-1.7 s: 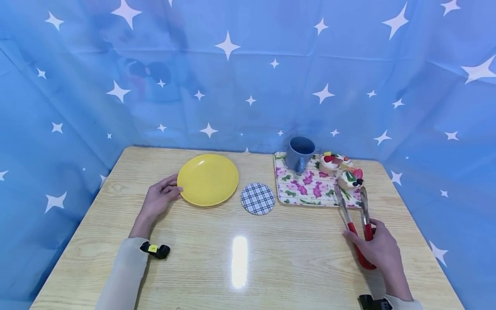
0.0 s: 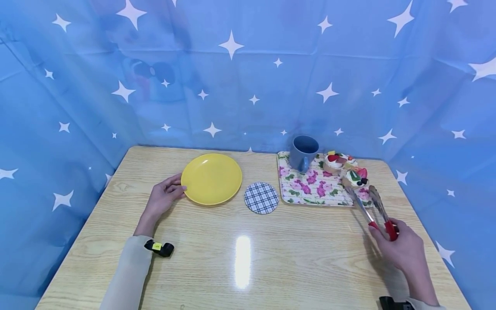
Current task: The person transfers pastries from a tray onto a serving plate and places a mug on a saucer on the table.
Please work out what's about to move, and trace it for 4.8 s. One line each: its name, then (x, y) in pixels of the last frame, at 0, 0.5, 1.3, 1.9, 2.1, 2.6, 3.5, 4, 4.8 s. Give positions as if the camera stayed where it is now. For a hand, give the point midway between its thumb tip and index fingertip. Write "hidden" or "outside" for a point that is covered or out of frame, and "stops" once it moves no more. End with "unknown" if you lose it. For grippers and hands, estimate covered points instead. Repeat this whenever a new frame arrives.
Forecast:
metal tongs with red handles: (377, 218) (380, 215) (377, 207) (373, 203) (372, 202) (369, 198) (369, 198) (366, 198) (355, 199)
cream tart with green, pink and dark fruit: (356, 178) (356, 178) (356, 178) (356, 178) (356, 178) (357, 178) (356, 178) (351, 178) (340, 179)
right hand: (388, 224) (391, 221) (388, 213) (383, 208) (382, 207) (380, 204) (379, 206) (375, 206) (365, 205)

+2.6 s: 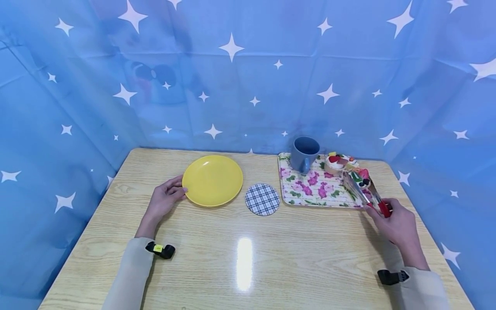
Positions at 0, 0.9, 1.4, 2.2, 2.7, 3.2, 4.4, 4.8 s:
metal tongs with red handles: (371, 199) (371, 199) (368, 199) (357, 200) (350, 201) (345, 203) (326, 204) (322, 203)
cream tart with green, pink and dark fruit: (358, 179) (357, 179) (353, 179) (342, 179) (334, 181) (328, 182) (309, 184) (304, 183)
right hand: (382, 205) (381, 207) (377, 207) (367, 206) (360, 209) (353, 210) (336, 210) (331, 210)

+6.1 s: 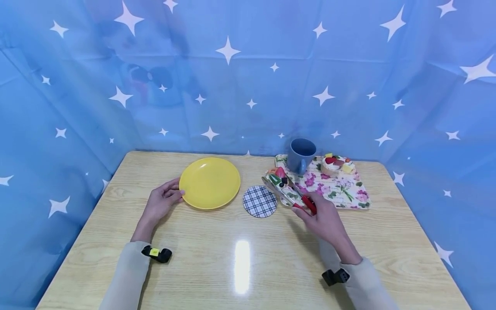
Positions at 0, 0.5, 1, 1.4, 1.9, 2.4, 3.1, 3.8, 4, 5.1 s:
metal tongs with red handles: (295, 195) (289, 191) (283, 191) (279, 190) (267, 186) (259, 183) (250, 180) (242, 176) (239, 175) (228, 172)
cream tart with green, pink and dark fruit: (277, 178) (271, 175) (266, 174) (260, 173) (248, 171) (242, 168) (232, 166) (224, 164) (223, 163) (211, 161)
right hand: (304, 202) (298, 199) (292, 198) (288, 198) (275, 196) (268, 191) (258, 186) (250, 183) (247, 182) (236, 178)

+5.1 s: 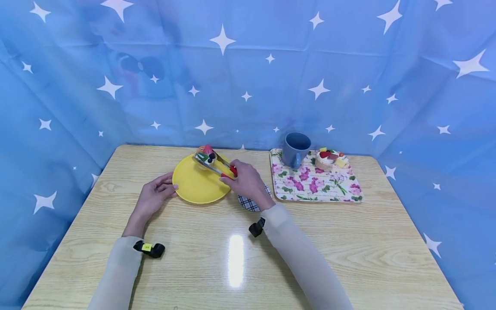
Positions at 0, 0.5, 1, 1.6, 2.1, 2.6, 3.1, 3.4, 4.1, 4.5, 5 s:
metal tongs with red handles: (222, 167) (217, 168) (218, 168) (217, 169) (220, 170) (223, 172) (229, 176) (233, 179) (246, 178) (254, 177) (264, 173)
right hand: (231, 172) (225, 173) (226, 174) (228, 176) (231, 176) (234, 178) (238, 183) (243, 184) (254, 184) (261, 182) (271, 176)

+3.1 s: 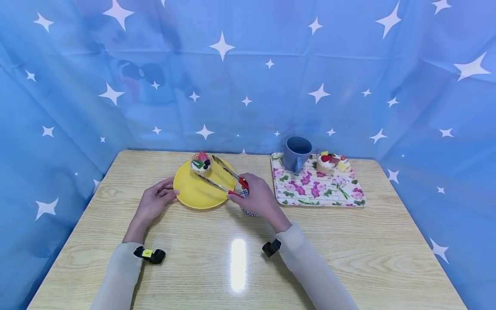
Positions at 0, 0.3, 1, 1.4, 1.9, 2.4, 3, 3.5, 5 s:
metal tongs with red handles: (229, 181) (234, 183) (247, 182) (255, 181) (265, 177) (278, 172) (294, 168) (304, 167) (329, 167)
right hand: (239, 187) (244, 188) (255, 188) (261, 186) (272, 180) (284, 176) (300, 172) (310, 170) (336, 171)

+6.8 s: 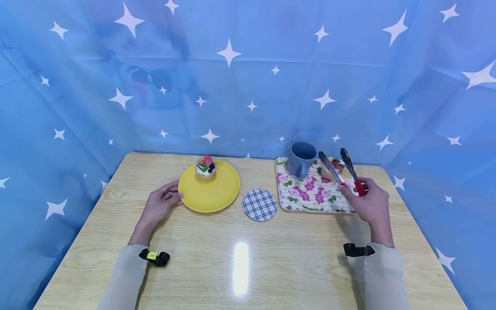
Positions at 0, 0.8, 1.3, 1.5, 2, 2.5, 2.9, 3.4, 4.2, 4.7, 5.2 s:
right hand: (356, 183) (357, 185) (356, 187) (356, 187) (354, 189) (353, 191) (353, 190) (355, 191) (355, 193) (357, 192) (360, 192)

